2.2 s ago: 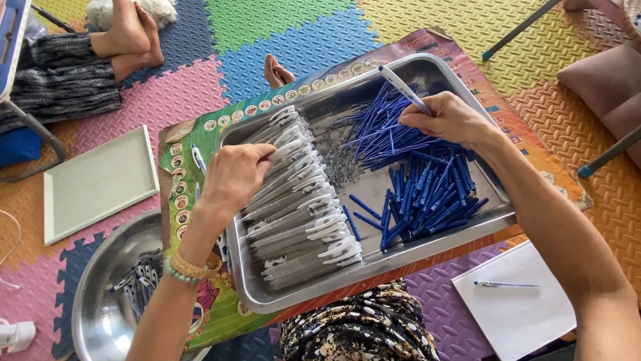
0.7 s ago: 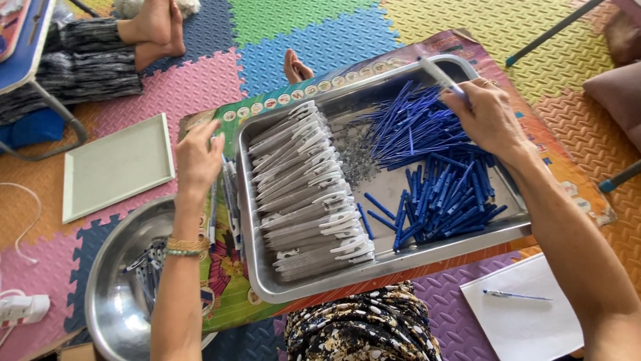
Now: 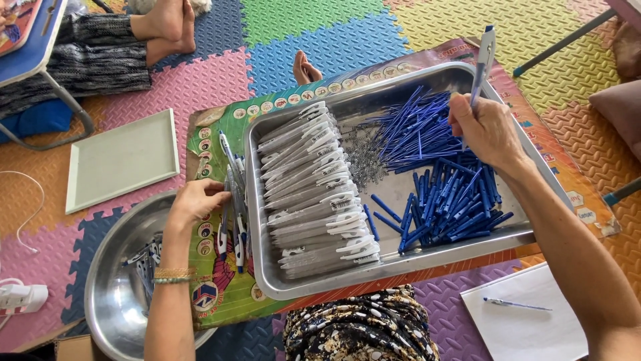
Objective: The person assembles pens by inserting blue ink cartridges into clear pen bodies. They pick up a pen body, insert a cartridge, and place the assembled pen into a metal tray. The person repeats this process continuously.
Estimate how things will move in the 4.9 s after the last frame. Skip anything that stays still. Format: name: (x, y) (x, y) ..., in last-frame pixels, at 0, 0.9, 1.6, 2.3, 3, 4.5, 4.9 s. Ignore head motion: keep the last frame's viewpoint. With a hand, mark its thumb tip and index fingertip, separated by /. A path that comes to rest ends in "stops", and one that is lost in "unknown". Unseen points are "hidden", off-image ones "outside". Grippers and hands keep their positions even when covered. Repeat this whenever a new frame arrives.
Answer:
white and blue click pen: (479, 80) (380, 108) (396, 128) (381, 145) (354, 221) (414, 117) (432, 115)
clear pen body with white clip: (224, 216) (308, 176) (322, 183) (322, 188) (318, 184) (342, 147) (314, 128)
left hand: (231, 196)/(225, 187) (280, 178)/(285, 164) (324, 185)/(329, 161) (328, 188)/(331, 165) (324, 178)/(323, 162) (359, 156)/(369, 155) (329, 138)/(345, 137)
right hand: (455, 98)/(454, 131) (353, 139)/(345, 142) (351, 139)/(351, 159) (333, 173)/(336, 163) (328, 194)/(328, 195) (390, 129)/(376, 145) (405, 137)/(398, 145)

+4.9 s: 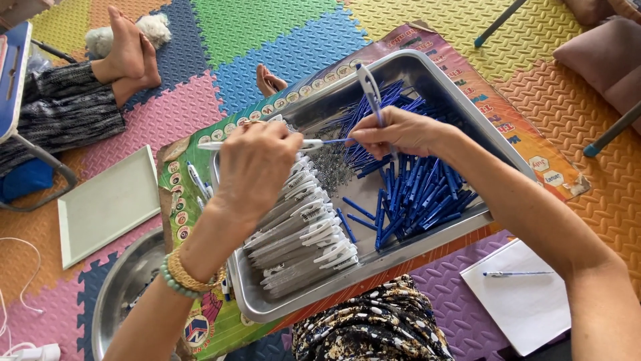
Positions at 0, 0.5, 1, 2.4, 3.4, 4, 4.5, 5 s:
white and blue click pen: (377, 108) (384, 104) (417, 88) (406, 101) (321, 154) (321, 136) (349, 147) (340, 153)
clear pen body with white clip: (260, 145) (259, 161) (244, 147) hidden hidden hidden hidden hidden
clear pen body with white clip: hidden hidden hidden (212, 233) (230, 191) (279, 196) (279, 184) (280, 186)
thin blue ink cartridge: (339, 141) (380, 136) hidden hidden hidden hidden hidden hidden
left hand: (278, 152)/(293, 149) (255, 171)/(265, 158) (250, 156)/(246, 135) (211, 220)/(200, 214) (152, 187)/(144, 188) (282, 201)/(285, 178) (289, 191)/(284, 165) (290, 190)/(284, 165)
right hand: (355, 136)/(350, 144) (371, 125)/(373, 132) (407, 97)/(425, 104) (400, 109)/(419, 112) (300, 182)/(285, 165) (287, 142)/(278, 145) (289, 172)/(285, 161) (284, 176)/(281, 170)

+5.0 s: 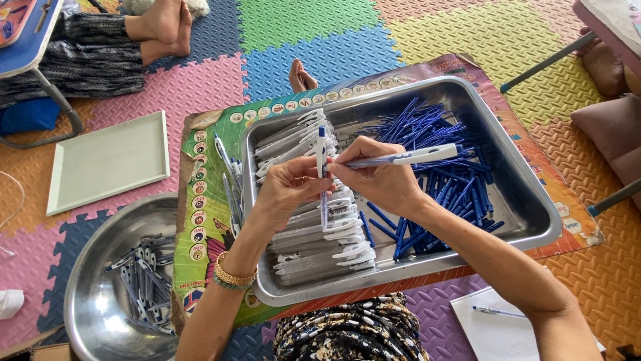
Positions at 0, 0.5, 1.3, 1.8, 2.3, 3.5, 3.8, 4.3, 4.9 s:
white and blue click pen: (396, 159) (386, 199) (451, 61) (441, 153) (399, 135) (451, 124) (469, 112) (467, 115) (456, 123)
clear pen body with white clip: (322, 178) (320, 184) (328, 221) (330, 213) (336, 163) (352, 165) (350, 157) (309, 144) (286, 136)
blue plastic pen plunger: hidden hidden (393, 125) (411, 176) hidden hidden hidden hidden hidden
left hand: (334, 184)/(330, 160) (332, 182)/(330, 165) (336, 221)/(347, 173) (343, 211)/(361, 173) (358, 172)/(355, 169) (365, 162)/(370, 158) (370, 157)/(363, 162) (339, 143)/(332, 135) (281, 133)/(264, 124)
right hand: (335, 170)/(334, 163) (332, 179)/(334, 179) (421, 88)/(408, 111) (424, 165)/(427, 176) (383, 150)/(370, 168) (422, 153)/(418, 145) (443, 138)/(440, 131) (461, 124)/(462, 121) (452, 131)/(468, 145)

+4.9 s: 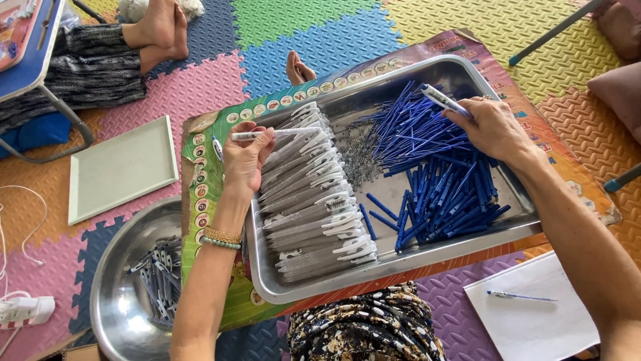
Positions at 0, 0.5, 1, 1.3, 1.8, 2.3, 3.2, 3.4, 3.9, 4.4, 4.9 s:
white and blue click pen: (451, 105) (449, 111) (446, 117) (444, 118) (444, 117) (448, 119) (471, 86) (436, 99) (405, 155) (389, 162) (390, 185)
clear pen body with white clip: (220, 156) (220, 156) (220, 156) (220, 156) (220, 156) (224, 168) (209, 145) (238, 137) (317, 194) stops
left hand: (270, 131)/(253, 123) (272, 142)/(252, 126) (302, 140)/(297, 117) (300, 138)/(294, 111) (318, 124)/(314, 103) (214, 148)/(201, 142) (207, 130)/(199, 122) (234, 127)/(229, 106) (317, 193)/(325, 159) stops
right hand: (447, 114)/(464, 127) (442, 120)/(461, 130) (442, 125)/(458, 133) (442, 128)/(459, 133) (442, 127)/(459, 134) (443, 127)/(458, 134) (424, 98)/(412, 129) (353, 125)/(351, 130) (335, 173)/(339, 162) (330, 180)/(332, 172) (337, 175)/(330, 170)

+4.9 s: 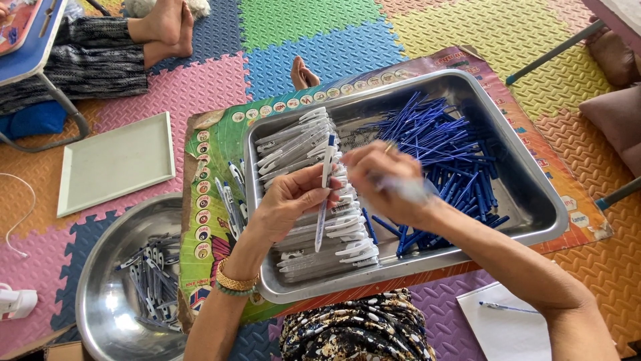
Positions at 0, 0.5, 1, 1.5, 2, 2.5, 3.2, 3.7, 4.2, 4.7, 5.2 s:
white and blue click pen: (401, 188) (386, 92) (459, 86) (448, 72) (436, 86) (432, 88) (491, 112) (467, 126) (409, 80) (407, 94) (399, 96)
clear pen body with white clip: (324, 194) (334, 214) (328, 221) (330, 199) (323, 158) (310, 182) (273, 187) (307, 190) (307, 182) hidden hidden
clear pen body with white clip: hidden hidden hidden hidden hidden hidden hidden hidden hidden (231, 209) (215, 217)
thin blue ink cartridge: hidden hidden (366, 149) (392, 143) (389, 137) (391, 139) (452, 165) hidden hidden hidden hidden
left hand: (328, 192)/(334, 163) (340, 211)/(350, 180) (336, 211)/(347, 183) (337, 206)/(344, 183) (335, 167)/(341, 167) (315, 189)/(325, 178) (290, 189)/(276, 185) (307, 214)/(308, 200) (297, 189)/(302, 181) (236, 200)/(221, 196) (221, 201)/(216, 185)
right hand: (348, 175)/(341, 170) (369, 120)/(371, 144) (460, 103)/(461, 92) (433, 94)/(422, 102) (426, 105)/(419, 121) (424, 108)/(416, 117) (480, 130)/(473, 129) (464, 146)/(465, 149) (406, 100)/(390, 131) (406, 112)/(391, 135) (399, 118)/(387, 149)

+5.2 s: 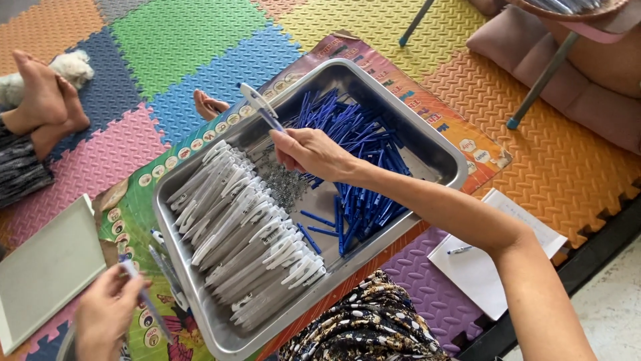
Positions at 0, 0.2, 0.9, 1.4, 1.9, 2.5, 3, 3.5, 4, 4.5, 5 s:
white and blue click pen: (266, 113) (249, 116) (271, 151) (270, 158) (268, 165) (280, 185) (215, 144) (308, 77) (283, 83) (266, 121) (280, 94)
clear pen body with white clip: (145, 299) (114, 270) (233, 235) (237, 233) (234, 228) (234, 229) (245, 247) (244, 259) (206, 225) (187, 240) (217, 241)
thin blue ink cartridge: hidden hidden hidden hidden hidden hidden hidden (251, 179) (267, 161) (263, 174) (263, 178)
left hand: (144, 280)/(135, 265) (95, 271)/(89, 240) (222, 227)/(217, 191) (238, 229)/(232, 195) (236, 230)/(233, 202) (238, 228)/(234, 203) (251, 242)/(244, 201) (247, 251)/(248, 205) (213, 237)/(221, 218) (203, 234)/(212, 225) (255, 217)/(240, 192)
right hand: (274, 135)/(281, 165) (259, 140)/(261, 165) (230, 193)/(233, 182) (228, 199)/(229, 190) (232, 203)/(233, 196) (231, 205)/(234, 207) (220, 178)/(227, 191) (304, 102)/(320, 84) (273, 110)/(276, 130) (262, 140)/(270, 149) (271, 130)/(272, 145)

